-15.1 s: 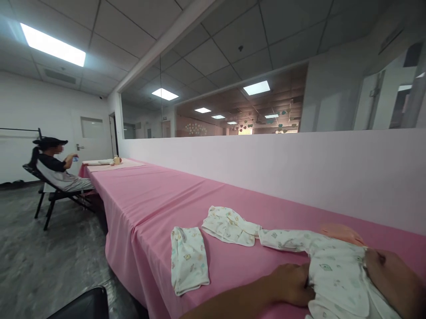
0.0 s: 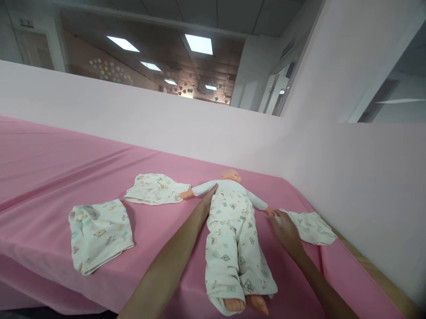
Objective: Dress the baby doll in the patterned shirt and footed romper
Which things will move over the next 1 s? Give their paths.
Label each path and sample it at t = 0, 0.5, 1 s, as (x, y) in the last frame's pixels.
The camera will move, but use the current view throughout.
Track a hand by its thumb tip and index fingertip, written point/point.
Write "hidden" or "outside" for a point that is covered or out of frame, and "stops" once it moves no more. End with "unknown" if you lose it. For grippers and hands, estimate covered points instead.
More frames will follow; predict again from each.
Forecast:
right hand: (275, 217)/(275, 213) (245, 203)/(248, 200) (251, 218)/(251, 208)

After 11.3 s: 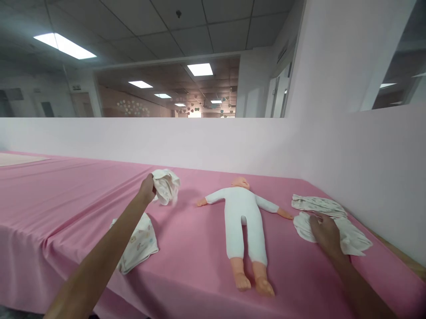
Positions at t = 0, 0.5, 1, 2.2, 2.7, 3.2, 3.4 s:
cream baby shirt with colorful print: (166, 186) (227, 228) (225, 249) (211, 264) (203, 264) (208, 258) (219, 261)
left hand: (160, 174)/(165, 177) (217, 211)/(220, 215) (215, 233)/(207, 248) (214, 235)/(223, 232) (198, 225)/(204, 223) unknown
right hand: (311, 214)/(310, 211) (223, 228)/(220, 211) (230, 238)/(222, 231) (211, 261)/(212, 280) (216, 250)/(216, 250) (287, 222)/(292, 234) (288, 240)/(288, 241)

